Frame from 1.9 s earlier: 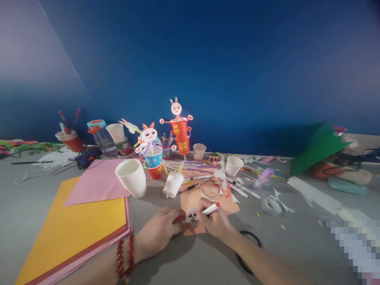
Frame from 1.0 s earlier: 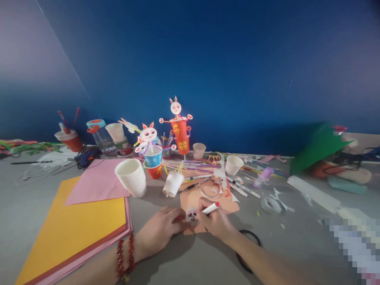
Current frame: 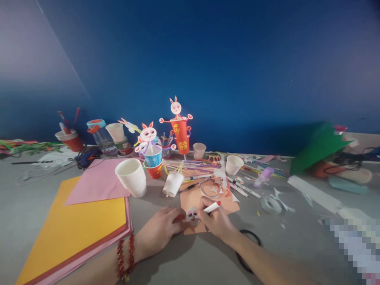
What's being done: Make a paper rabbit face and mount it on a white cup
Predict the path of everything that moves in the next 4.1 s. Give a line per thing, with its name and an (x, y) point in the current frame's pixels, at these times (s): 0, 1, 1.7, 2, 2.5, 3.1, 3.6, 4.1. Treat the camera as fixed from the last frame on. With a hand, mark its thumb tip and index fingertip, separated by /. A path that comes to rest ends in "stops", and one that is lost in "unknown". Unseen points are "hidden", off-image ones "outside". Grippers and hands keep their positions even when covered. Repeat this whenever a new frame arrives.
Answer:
white marker with red end: (212, 207) (212, 208) (211, 210) (209, 210) (211, 209) (209, 210) (208, 211) (220, 203)
right hand: (199, 211)/(205, 216) (200, 211)/(204, 216) (198, 213)/(202, 218) (198, 215)/(201, 219) (198, 213)/(202, 218) (198, 215)/(201, 219) (197, 214)/(201, 219) (205, 200)/(209, 206)

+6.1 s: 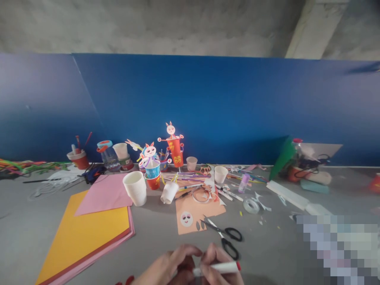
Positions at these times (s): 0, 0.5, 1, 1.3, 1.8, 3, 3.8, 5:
white marker with red end: hidden hidden (222, 251) (241, 215) (231, 206) stops
white paper rabbit face: (186, 219) (186, 219) (186, 219) (186, 219) (186, 219) (187, 220) (175, 211) (169, 207)
black-handled scissors: (224, 235) (224, 235) (224, 235) (224, 235) (220, 228) (209, 219) (218, 220) (235, 221)

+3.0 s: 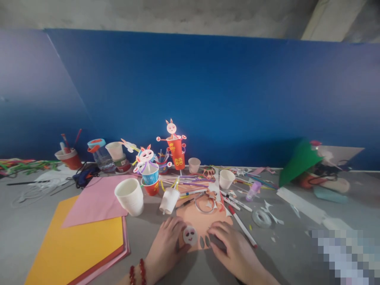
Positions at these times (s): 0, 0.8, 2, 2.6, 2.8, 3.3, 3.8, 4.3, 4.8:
white paper rabbit face: (190, 236) (176, 228) (169, 227) stops
white marker with black tip: hidden hidden hidden hidden hidden hidden (237, 202) (232, 227) (281, 215)
black-handled scissors: (218, 244) (228, 244) (251, 253) stops
thin black pen: (187, 203) (187, 203) (187, 203) (188, 196) (193, 191) stops
left hand: (185, 244)/(189, 230) (168, 235)/(175, 226) unknown
right hand: (217, 242)/(208, 237) (228, 252)/(219, 237) (214, 205)/(208, 203) (204, 196)/(202, 198) (210, 192)/(209, 195) (239, 197)/(233, 198) (242, 206)/(238, 203) (208, 222)/(214, 232) (257, 207)/(259, 220)

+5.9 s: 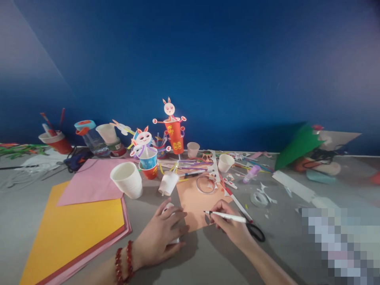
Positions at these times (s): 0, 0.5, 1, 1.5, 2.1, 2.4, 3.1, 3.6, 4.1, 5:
white marker with black tip: (226, 216) (219, 220) (211, 225) (211, 224) (211, 225) (210, 225) (211, 227) (212, 228) (212, 224) (210, 224)
left hand: (185, 242)/(192, 230) (181, 245)/(190, 234) (183, 250)/(192, 236) (185, 254)/(190, 238) stops
right hand: (212, 213)/(215, 217) (205, 221)/(209, 225) (200, 224)/(204, 230) (200, 222)/(203, 229) (200, 222)/(203, 228) (200, 222)/(203, 229) (201, 227)/(202, 232) (202, 227)/(205, 233) (201, 222)/(204, 228) (200, 222)/(203, 227)

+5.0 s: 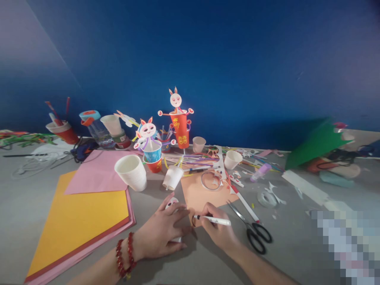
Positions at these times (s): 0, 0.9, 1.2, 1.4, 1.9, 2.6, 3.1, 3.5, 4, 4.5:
right hand: (204, 218)/(206, 223) (206, 219)/(209, 226) (206, 220)/(209, 227) (206, 222)/(209, 229) (209, 216)/(214, 223) (208, 214)/(211, 221) (208, 216)/(211, 223) (208, 217)/(213, 223) (208, 220)/(214, 226) (208, 215)/(212, 222)

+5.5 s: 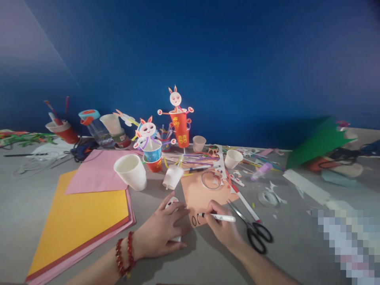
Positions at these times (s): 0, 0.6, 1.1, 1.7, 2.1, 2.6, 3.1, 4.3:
white marker cap: (176, 239) (176, 239) (176, 239) (176, 239) (176, 239) (176, 239) (176, 239) (176, 224)
left hand: (187, 247)/(190, 233) (187, 248)/(189, 234) (187, 248)/(190, 234) (187, 247)/(190, 233) (187, 248)/(188, 234) (187, 248)/(190, 233) (186, 246)/(190, 233) (183, 225)/(185, 226)
right hand: (208, 213)/(212, 220) (209, 214)/(212, 221) (210, 215)/(214, 223) (209, 218)/(216, 225) (209, 219)/(216, 226) (209, 219)/(215, 226) (210, 218)/(217, 226) (210, 211)/(214, 218)

